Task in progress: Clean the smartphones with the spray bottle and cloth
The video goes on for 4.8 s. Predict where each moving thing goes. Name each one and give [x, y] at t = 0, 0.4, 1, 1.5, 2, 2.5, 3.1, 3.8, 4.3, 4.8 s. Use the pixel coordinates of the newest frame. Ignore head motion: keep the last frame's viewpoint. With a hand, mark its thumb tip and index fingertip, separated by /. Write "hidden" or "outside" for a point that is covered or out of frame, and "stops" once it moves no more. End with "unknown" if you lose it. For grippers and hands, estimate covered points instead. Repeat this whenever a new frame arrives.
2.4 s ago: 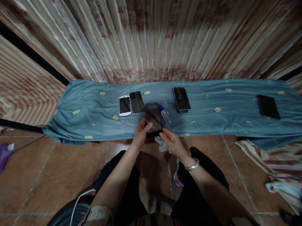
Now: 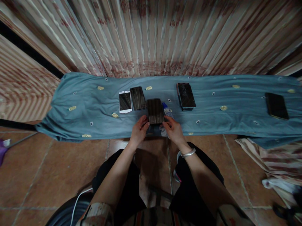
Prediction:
large black smartphone: [155, 112] [156, 111] [157, 110] [157, 111] [158, 111] [156, 110] [157, 109] [165, 119] [169, 125] [165, 130]
gray cleaning cloth: [164, 131] [165, 132] [167, 133] [169, 132] [170, 133] [168, 133] [168, 133] [178, 128] [181, 126] [179, 131]
left hand: [151, 122]/[148, 116] [151, 120]/[148, 114] [154, 113]/[152, 112] [153, 114]/[149, 112] [153, 116]/[149, 113] [154, 116]/[148, 112] [155, 125]/[150, 111] [160, 133]/[157, 119] [162, 139]/[161, 124] [162, 126]/[161, 127]
right hand: [163, 122]/[162, 116] [164, 123]/[164, 119] [165, 123]/[164, 119] [164, 121]/[163, 124] [165, 123]/[164, 126] [164, 122]/[165, 128] [165, 122]/[166, 128] [177, 112]/[172, 115] [179, 111]/[177, 116] [174, 117]/[170, 120]

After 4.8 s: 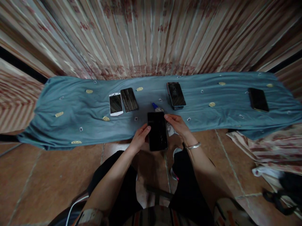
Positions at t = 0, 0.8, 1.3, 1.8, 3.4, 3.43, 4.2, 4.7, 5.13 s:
large black smartphone: [157, 131] [169, 108] [178, 98] stops
gray cleaning cloth: [170, 130] [183, 131] [186, 118] [186, 117] [184, 114] [184, 114] [168, 122] [146, 120] [141, 124]
left hand: [153, 126]/[153, 127] [163, 110]/[161, 108] [176, 112]/[172, 104] [179, 112]/[175, 104] [183, 114]/[178, 103] [183, 114]/[178, 103] [164, 116]/[166, 118] [144, 118]/[147, 120] [133, 119]/[137, 119]
right hand: [164, 117]/[162, 120] [179, 120]/[179, 122] [183, 107]/[184, 110] [185, 105]/[184, 110] [184, 104]/[184, 110] [185, 104]/[184, 110] [167, 115]/[166, 109] [161, 112]/[159, 108] [157, 114]/[158, 110]

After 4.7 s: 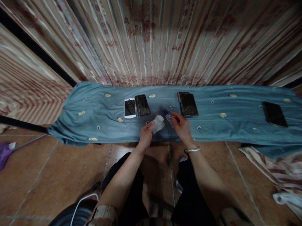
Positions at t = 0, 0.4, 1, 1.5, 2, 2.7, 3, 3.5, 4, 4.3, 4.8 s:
lavender-backed smartphone: [143, 105] [143, 105] [143, 105] [143, 105] [143, 105] [143, 105] [143, 105] [143, 105] [142, 104] [141, 104] [150, 112]
gray cleaning cloth: [158, 124] [152, 127] [149, 124] [152, 126] [154, 127] [156, 127] [158, 128] [161, 123] [167, 125] [168, 125] [165, 123]
clear spray bottle with blue cap: [169, 118] [168, 117] [164, 132] [161, 130] [162, 130] [169, 118] stops
left hand: [156, 121]/[158, 124] [145, 122]/[149, 122] [142, 121]/[147, 120] [149, 121]/[153, 122] [149, 122]/[154, 121] [148, 122]/[154, 121] [150, 121]/[156, 122] [150, 117]/[148, 113] [150, 114]/[141, 105] [149, 113]/[142, 102] [153, 121]/[148, 111]
right hand: [172, 117]/[169, 114] [167, 120]/[168, 116] [163, 129]/[156, 119] [158, 132]/[155, 119] [159, 131]/[156, 121] [169, 123]/[169, 111] [164, 120]/[161, 119] [164, 121]/[164, 123] [171, 123]/[168, 123] [173, 123]/[169, 123] [171, 120]/[169, 120]

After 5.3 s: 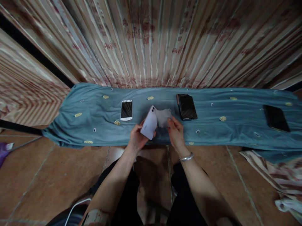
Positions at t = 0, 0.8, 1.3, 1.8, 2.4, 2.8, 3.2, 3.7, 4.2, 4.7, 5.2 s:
lavender-backed smartphone: [150, 122] [151, 128] [153, 126] [152, 120] [161, 124] [161, 125] [159, 124] [155, 121] [155, 124] [155, 125] [154, 128]
gray cleaning cloth: [163, 117] [156, 115] [159, 115] [156, 120] [169, 114] [169, 115] [167, 116] [161, 122] [159, 123] [158, 124] [155, 124]
left hand: [144, 126]/[149, 117] [151, 127]/[154, 123] [156, 130]/[156, 123] [156, 129]/[151, 119] [161, 134]/[156, 122] [159, 133]/[155, 121] [158, 130]/[154, 122] [154, 126]/[151, 120] [158, 130]/[155, 119] [159, 130]/[153, 119] [153, 124]/[155, 122]
right hand: [168, 118]/[165, 116] [157, 128]/[150, 116] [163, 124]/[157, 112] [160, 130]/[153, 117] [170, 118]/[168, 107] [169, 116]/[166, 110] [166, 118]/[162, 117] [160, 123]/[158, 126] [157, 125]/[155, 128] [156, 123]/[150, 125] [152, 128]/[149, 127]

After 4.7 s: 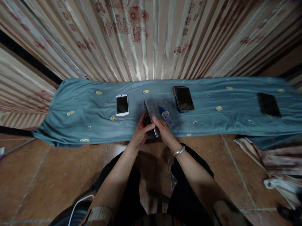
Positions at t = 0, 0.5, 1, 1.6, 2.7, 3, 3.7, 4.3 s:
lavender-backed smartphone: [151, 119] [150, 121] [147, 123] [145, 122] [147, 121] [147, 120] [158, 132] [155, 129]
gray cleaning cloth: [154, 118] [152, 118] [152, 125] [152, 134] [161, 119] [145, 130] [159, 112] [158, 116]
left hand: [156, 124]/[150, 113] [149, 118]/[151, 116] [148, 118]/[147, 116] [148, 118]/[142, 112] [141, 111]/[147, 114] [140, 114]/[151, 114] [158, 122]/[159, 120] [152, 117]/[158, 118]
right hand: [152, 117]/[146, 119] [149, 122]/[146, 121] [147, 125]/[143, 125] [148, 128]/[149, 135] [164, 120]/[159, 117] [148, 142]/[143, 125] [156, 127]/[157, 109] [157, 126]/[157, 110]

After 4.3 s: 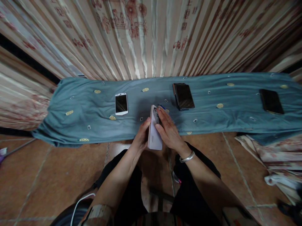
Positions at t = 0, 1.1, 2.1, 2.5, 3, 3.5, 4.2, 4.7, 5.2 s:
lavender-backed smartphone: [155, 128] [157, 132] [158, 132] [159, 132] [156, 129] [153, 127] [154, 127] [151, 125] [151, 125]
gray cleaning cloth: [158, 115] [159, 112] [159, 112] [159, 114] [160, 114] [157, 116] [157, 117] [156, 117] [153, 125]
left hand: [152, 116]/[158, 116] [155, 118]/[160, 120] [159, 121]/[158, 119] [160, 123]/[159, 119] [156, 120]/[157, 119] [152, 118]/[156, 117] [152, 117]/[156, 116] [148, 115]/[152, 116] [149, 116]/[152, 115]
right hand: [157, 125]/[156, 108] [158, 124]/[157, 107] [156, 127]/[153, 111] [160, 123]/[156, 110] [158, 123]/[159, 108] [154, 126]/[155, 109] [154, 127]/[155, 110] [152, 130]/[153, 113] [151, 134]/[149, 115]

